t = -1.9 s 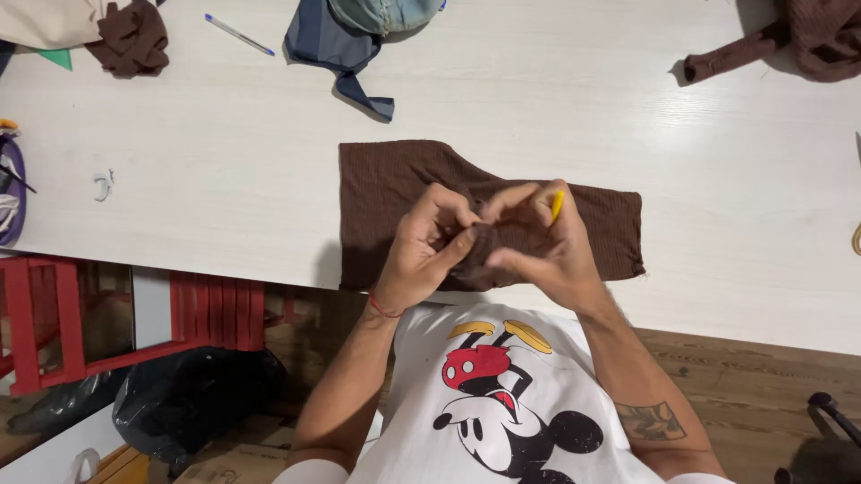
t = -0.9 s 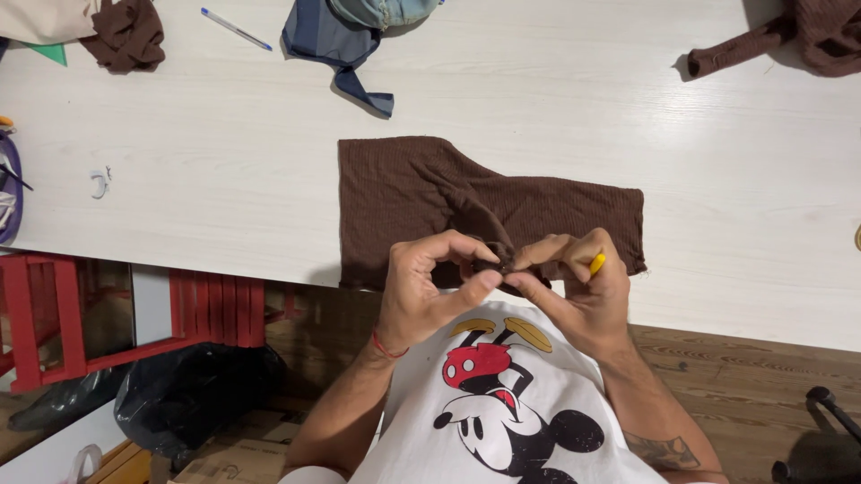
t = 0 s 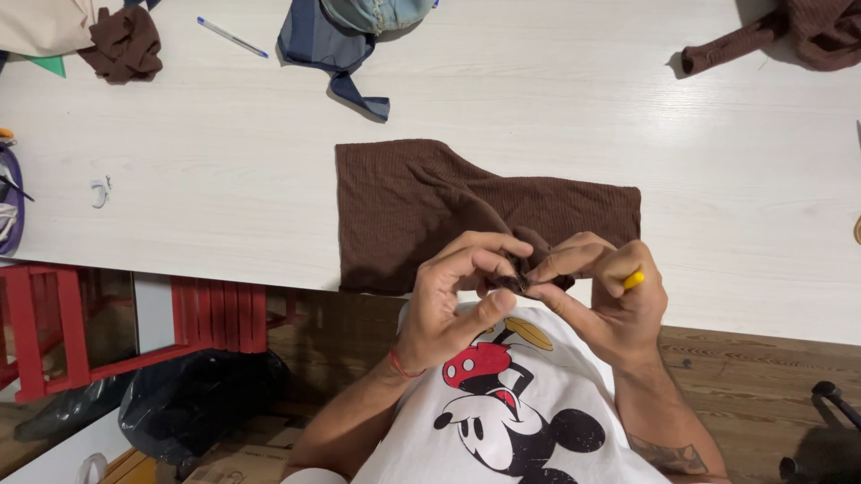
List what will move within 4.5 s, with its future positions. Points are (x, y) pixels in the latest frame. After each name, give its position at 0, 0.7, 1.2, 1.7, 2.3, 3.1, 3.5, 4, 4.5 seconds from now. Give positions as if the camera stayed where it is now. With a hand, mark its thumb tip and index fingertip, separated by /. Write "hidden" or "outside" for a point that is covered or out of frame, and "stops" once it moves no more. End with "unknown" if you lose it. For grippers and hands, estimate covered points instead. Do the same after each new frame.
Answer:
yellow seam ripper: (632, 280) (654, 280) (654, 272) (616, 235) (620, 254) (605, 249) (614, 234) (588, 253) (612, 251)
left hand: (514, 296)/(517, 287) (514, 287)/(519, 285) (521, 290)/(523, 285) (485, 247)/(482, 247) (482, 266)/(486, 264) (499, 268)/(499, 261) (499, 267)/(499, 261) (488, 269)/(492, 263) (505, 267)/(510, 265)
right hand: (525, 288)/(598, 297) (531, 306)/(622, 301) (544, 290)/(618, 293) (579, 269)/(608, 267) (521, 281)/(580, 265) (527, 265)/(579, 265) (551, 259)/(597, 261) (504, 273)/(564, 268) (526, 277)/(574, 277)

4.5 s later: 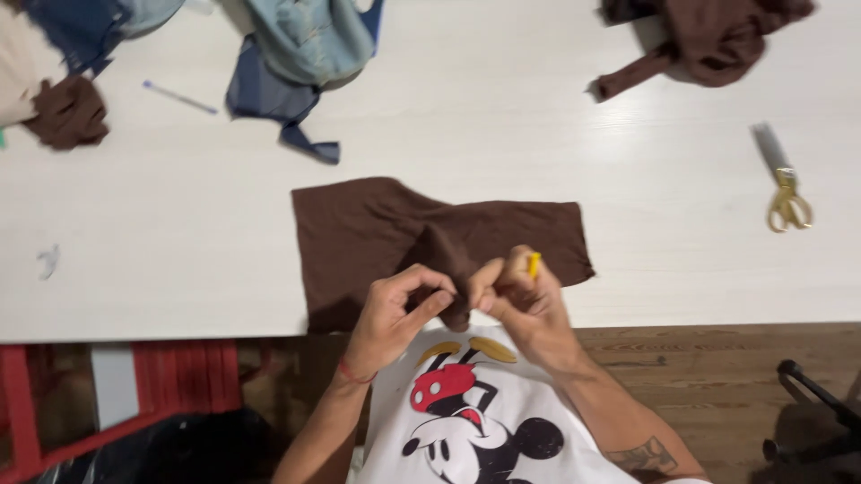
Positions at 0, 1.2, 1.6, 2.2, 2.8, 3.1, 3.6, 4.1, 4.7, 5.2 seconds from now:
yellow seam ripper: (533, 266) hidden (664, 180) (657, 180) stops
left hand: (452, 292)/(457, 289) (437, 274)/(446, 268) (448, 261)/(455, 259) (464, 263)/(471, 261) (457, 283)/(464, 281) (453, 298)/(460, 299) (440, 296)/(444, 291) (461, 323)/(449, 271) (397, 275)/(413, 279) (374, 265)/(388, 275)
right hand: (471, 299)/(513, 293) (667, 182)/(659, 199) (654, 178)/(675, 168) (495, 266)/(492, 267) (496, 269)/(492, 274) (482, 287)/(479, 294) (481, 306)/(480, 270) (453, 306)/(464, 291) (470, 308)/(481, 327) (494, 331)/(501, 347)

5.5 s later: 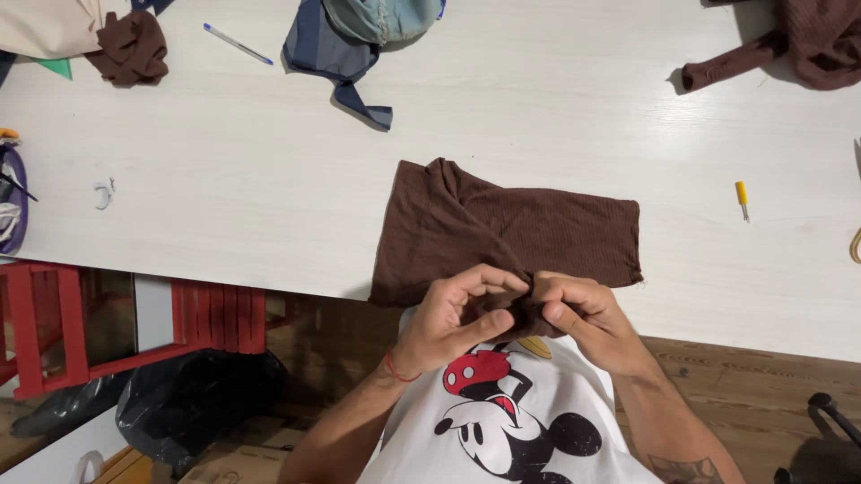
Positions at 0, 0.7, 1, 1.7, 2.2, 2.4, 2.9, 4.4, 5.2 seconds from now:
brown ribbed fabric piece: (492, 239) (495, 239) (497, 237) (498, 234) (500, 235) stops
left hand: (515, 316)/(525, 284) (515, 302)/(523, 296) (499, 282)/(512, 285) (496, 264)/(509, 283) (484, 275)/(483, 289) (381, 249)/(400, 255) (473, 284)/(478, 288) (443, 273)/(453, 249) (512, 309)/(502, 283)
right hand: (544, 303)/(546, 330) (558, 285)/(560, 316) (523, 318)/(530, 300) (555, 296)/(542, 309) (536, 316)/(527, 321) (559, 323)/(551, 324) (560, 242)/(563, 195) (514, 290)/(505, 299) (520, 282)/(535, 268)

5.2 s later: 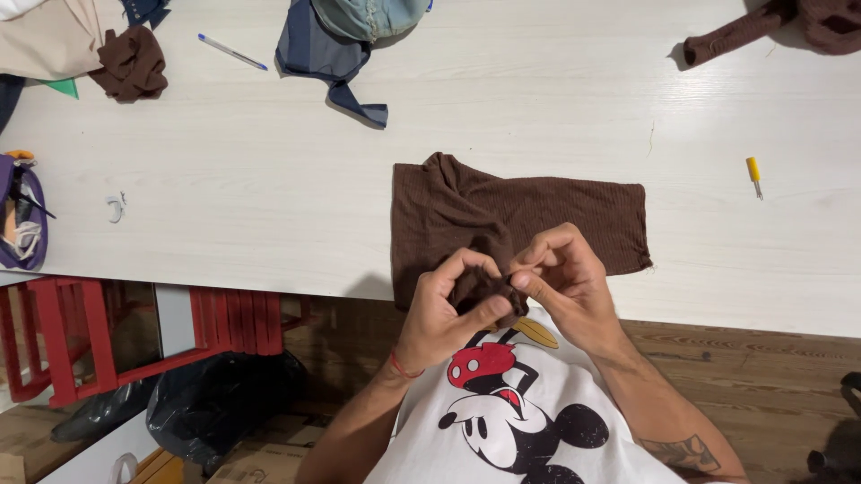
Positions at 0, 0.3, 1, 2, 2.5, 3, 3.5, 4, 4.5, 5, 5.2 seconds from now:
brown ribbed fabric piece: (503, 226) (506, 222) (508, 223) (519, 221) (523, 223) (520, 226) (519, 231) (519, 228) stops
left hand: (510, 301)/(501, 275) (497, 282)/(493, 281) (504, 303)/(499, 298) (525, 286)/(527, 281) (568, 315)/(566, 294) (541, 284)/(549, 270) (512, 281)/(514, 300) (540, 305)/(536, 301) (548, 313)/(535, 302) (558, 345)/(539, 324) (561, 346)/(544, 325)
right hand: (520, 273)/(535, 258) (499, 307)/(524, 269) (514, 287)/(511, 297) (533, 288)/(530, 289) (545, 276)/(538, 269) (560, 275)/(546, 289) (585, 280)/(573, 299) (567, 282)/(558, 299) (544, 310)/(552, 310) (558, 328)/(571, 317) (561, 318)/(572, 311)

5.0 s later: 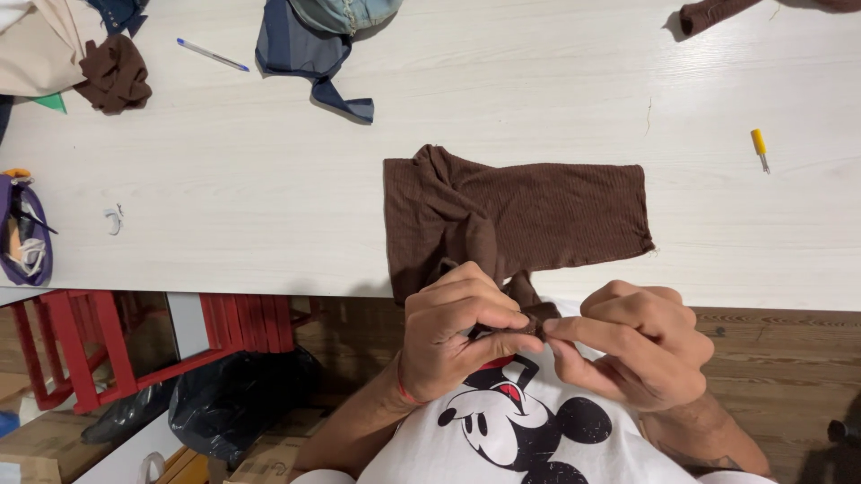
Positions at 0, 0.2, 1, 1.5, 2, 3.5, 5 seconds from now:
brown ribbed fabric piece: (498, 226) (502, 223) (519, 225) (538, 224) (535, 226) (525, 228) (542, 207)
left hand: (542, 348)/(523, 327) (546, 349)/(527, 328) (563, 345)/(543, 329) (585, 343)/(569, 332) (581, 335)/(563, 326) (457, 219)/(451, 217) (558, 282)/(562, 260)
right hand: (543, 330)/(556, 318) (545, 320)/(556, 312) (583, 316)/(587, 313) (581, 318)/(591, 326) (614, 306)/(619, 309) (813, 218)/(805, 234) (607, 284)/(566, 176)

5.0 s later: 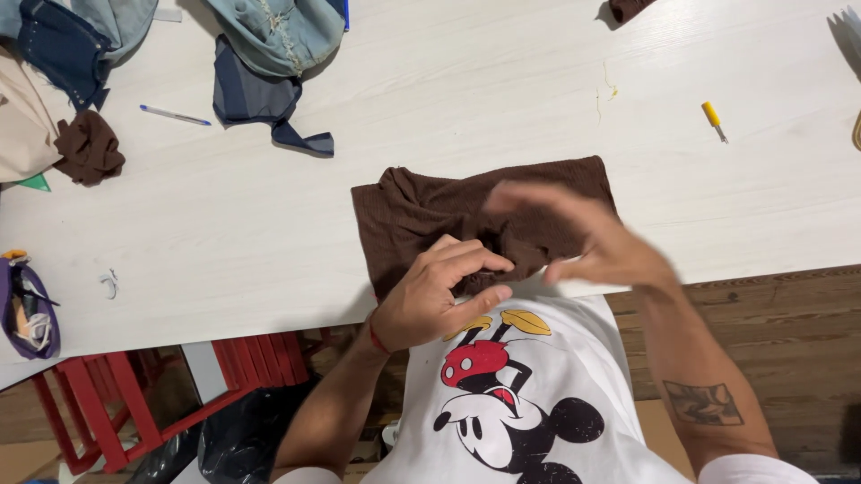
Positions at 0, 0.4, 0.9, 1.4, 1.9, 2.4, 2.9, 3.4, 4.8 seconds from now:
brown ribbed fabric piece: (482, 222) (471, 228) (480, 236) (484, 226) (493, 237) (477, 237) (480, 240) (476, 238) (481, 242)
left hand: (508, 293)/(510, 270) (463, 269)/(470, 267) (396, 244)/(392, 252) (487, 272)/(481, 229) (553, 298)/(550, 253) (512, 288)/(525, 287) (512, 299)/(516, 293) (509, 309)/(517, 308) (523, 321)/(516, 324)
right hand: (546, 291)/(497, 189) (535, 250)/(538, 271) (684, 209)/(668, 217) (591, 235)/(583, 249) (657, 225)/(643, 245) (563, 311)/(549, 225) (536, 300)/(531, 302) (527, 307)/(539, 276) (536, 319)/(553, 309)

